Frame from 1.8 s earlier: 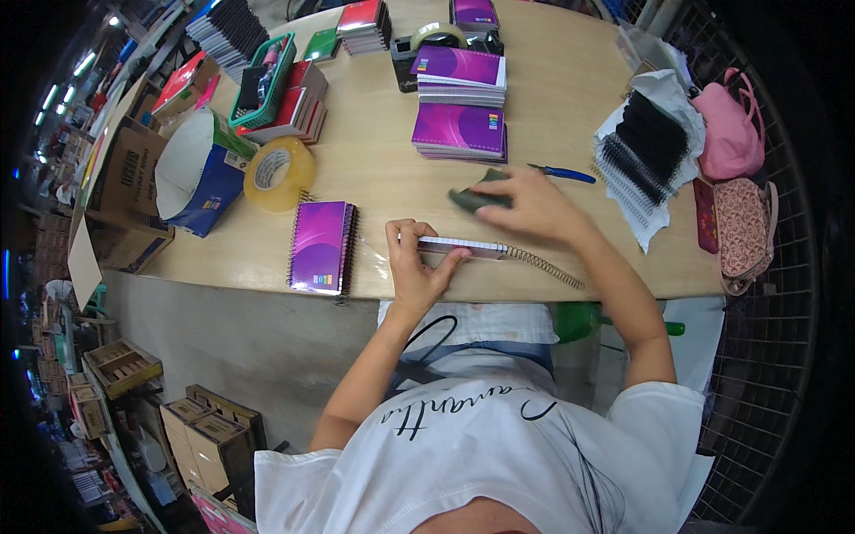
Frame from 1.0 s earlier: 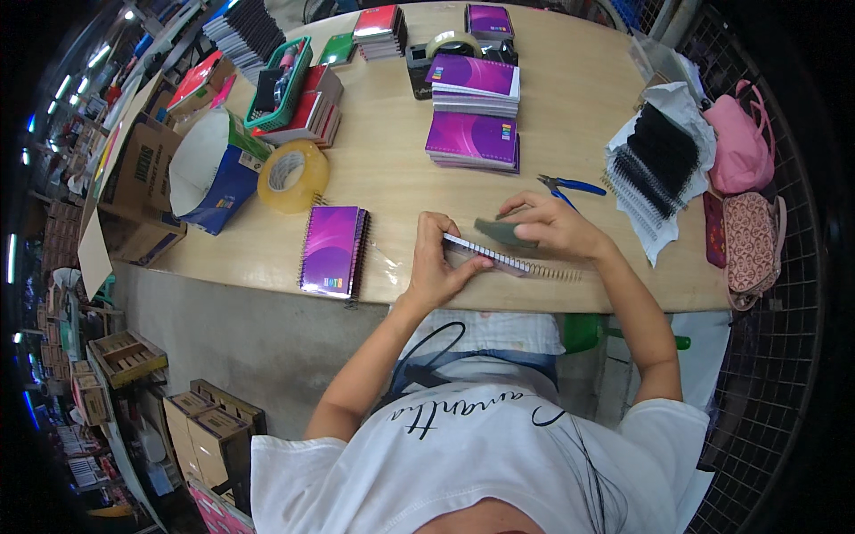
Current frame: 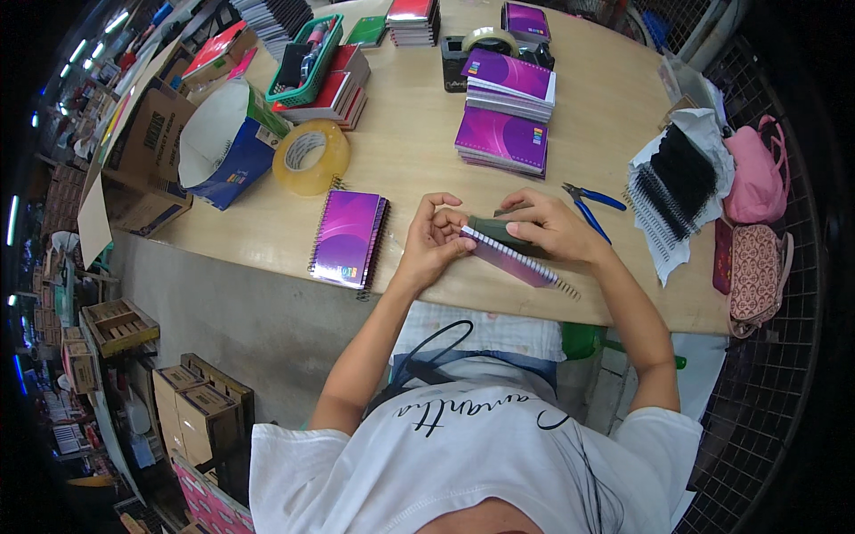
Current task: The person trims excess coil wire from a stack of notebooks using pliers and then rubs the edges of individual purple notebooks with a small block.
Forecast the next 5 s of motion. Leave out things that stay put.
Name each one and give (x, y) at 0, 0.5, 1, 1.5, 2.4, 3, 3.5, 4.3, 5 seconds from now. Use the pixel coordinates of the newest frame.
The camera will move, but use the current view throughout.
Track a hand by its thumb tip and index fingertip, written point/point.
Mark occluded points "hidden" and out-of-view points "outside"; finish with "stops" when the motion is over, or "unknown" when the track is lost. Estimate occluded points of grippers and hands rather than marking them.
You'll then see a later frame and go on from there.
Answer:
dark green rubbing block: (500, 231) (503, 206) stops
blue-handled pliers: (586, 203) (586, 203) (594, 201) (568, 209) (582, 218) (594, 218) stops
purple notebook: (508, 260) (506, 261) (503, 268) (498, 281) (356, 252) (347, 242) stops
purple notebook: (502, 138) (502, 138) (502, 138) (502, 138) (502, 138) (504, 145) (511, 138) (483, 262) (483, 257)
black spiral coil: hidden hidden hidden hidden hidden hidden hidden (577, 244) (557, 258)
left hand: (475, 242)/(456, 201) (472, 244)/(450, 196) (474, 241)/(446, 185) (478, 250)/(451, 188) (376, 201)/(386, 191) (519, 160)/(549, 165) (530, 137)/(556, 133) (481, 263)/(470, 245) (482, 258)/(470, 245)
right hand: (511, 231)/(507, 223) (515, 226)/(505, 189) (583, 211)/(593, 182) (530, 235)/(521, 217) (583, 226)/(592, 205) (648, 232)/(657, 220) (644, 216)/(650, 211) (580, 244)/(570, 228) (548, 261)/(541, 252)

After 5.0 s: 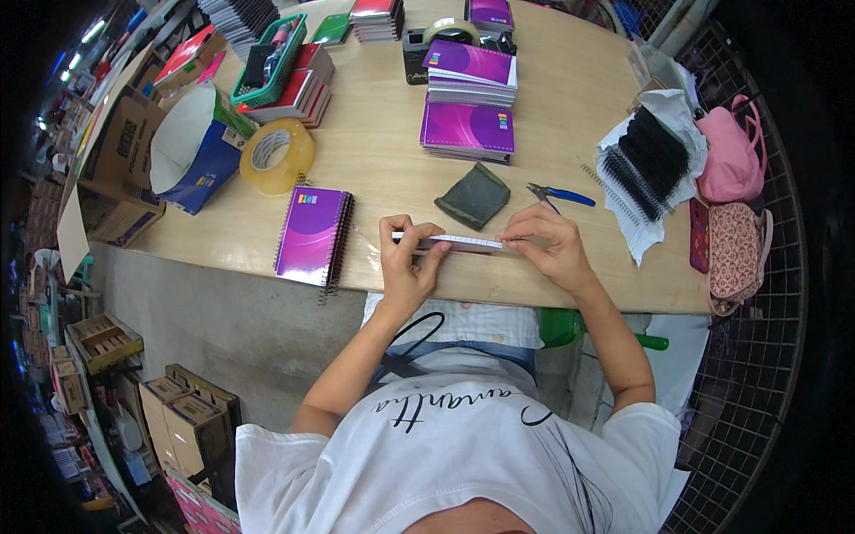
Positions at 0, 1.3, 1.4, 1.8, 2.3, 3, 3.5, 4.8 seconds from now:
dark green rubbing block: (473, 196) (473, 196) (473, 196) (472, 191) (506, 235) (488, 225) (503, 221) (474, 218)
purple notebook: (449, 244) (451, 242) (450, 241) (449, 247) (462, 245) (464, 245) (467, 248) (479, 250)
black spiral coil: (524, 242) (513, 243) (507, 240) (526, 260) (532, 273) (517, 259) (495, 256) (499, 252)
left hand: (448, 245)/(435, 233) (459, 245)/(436, 232) (459, 246)/(437, 232) (457, 253)/(423, 232) (469, 251)/(435, 223) (426, 232)/(420, 221) (428, 233)/(423, 224) (440, 236)/(424, 202)
right hand: (514, 245)/(507, 236) (494, 249)/(498, 229) (493, 247)/(496, 224) (481, 208)/(477, 189) (523, 233)/(496, 226) (502, 225)/(487, 221) (519, 226)/(496, 219) (479, 221)/(472, 220)

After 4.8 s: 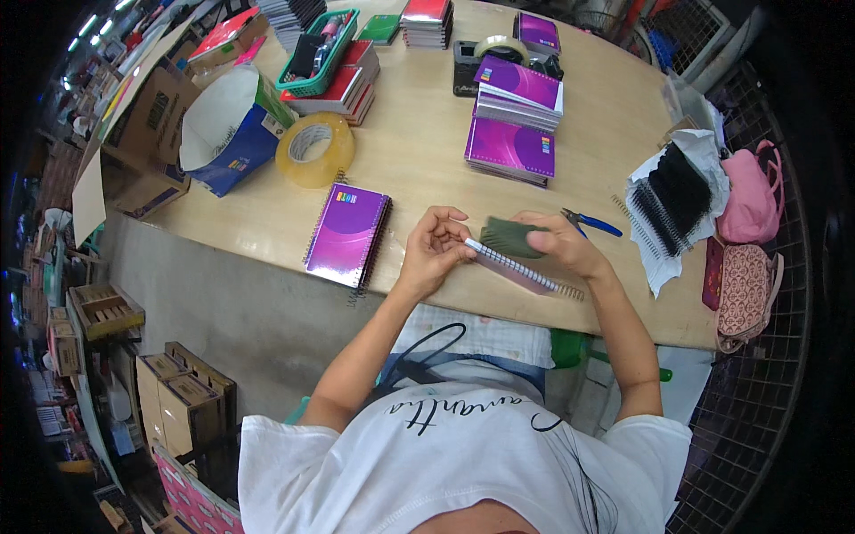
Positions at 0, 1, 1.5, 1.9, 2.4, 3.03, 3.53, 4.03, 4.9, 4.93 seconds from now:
dark green rubbing block: (512, 238) (538, 238) (507, 246) (523, 228) (509, 229) (508, 246) stops
blue-handled pliers: (586, 223) (586, 223) (586, 223) (586, 223) (586, 223) (597, 217) (557, 217) (584, 240) (587, 246) (587, 246)
purple notebook: (510, 268) (512, 270) (509, 275) (512, 269) (516, 271) (506, 278) (504, 278) (342, 221) (347, 233) (347, 233)
black spiral coil: (529, 272) (533, 275) (521, 274) (524, 264) (528, 261) (527, 263) (528, 262) (318, 195) (322, 223) (322, 223)
left hand: (474, 251)/(462, 216) (473, 251)/(470, 236) (470, 252)/(461, 223) (474, 250)/(463, 214) (479, 250)/(466, 207) (481, 243)/(451, 180) (482, 242)/(446, 177) (306, 235)/(297, 210) (282, 223)/(298, 208) (279, 216)/(298, 204)
right hand: (516, 241)/(507, 239) (560, 231)/(529, 228) (511, 246)/(509, 245) (529, 235)/(517, 221) (521, 234)/(519, 199) (586, 232)/(596, 211) (542, 242)/(536, 213) (580, 247)/(590, 228) (417, 279)/(440, 229) (407, 277)/(429, 230)

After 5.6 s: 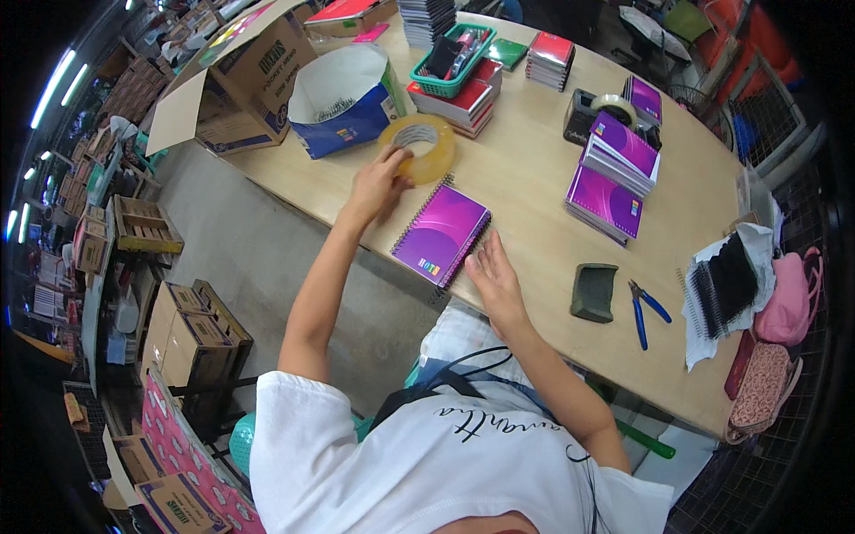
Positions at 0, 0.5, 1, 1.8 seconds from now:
dark green rubbing block: (593, 292) (593, 292) (616, 274) (628, 271)
purple notebook: (440, 234) (440, 229) (469, 211) (469, 211)
purple notebook: (605, 202) (605, 202) (605, 202) (633, 213)
stack of purple spiral notebooks: (442, 236) (442, 232) (472, 213) (472, 213)
black spiral coil: (421, 215) (423, 205) (435, 196) (435, 196)
roll of clear yellowish tape: (417, 147) (372, 138) stops
left hand: (405, 179)/(406, 152) (409, 210)/(422, 199) (579, 245)/(591, 215) (643, 200)/(674, 194)
right hand: (466, 256)/(491, 231) (451, 247)/(468, 231) (569, 308)/(577, 271) (687, 290)/(692, 276)

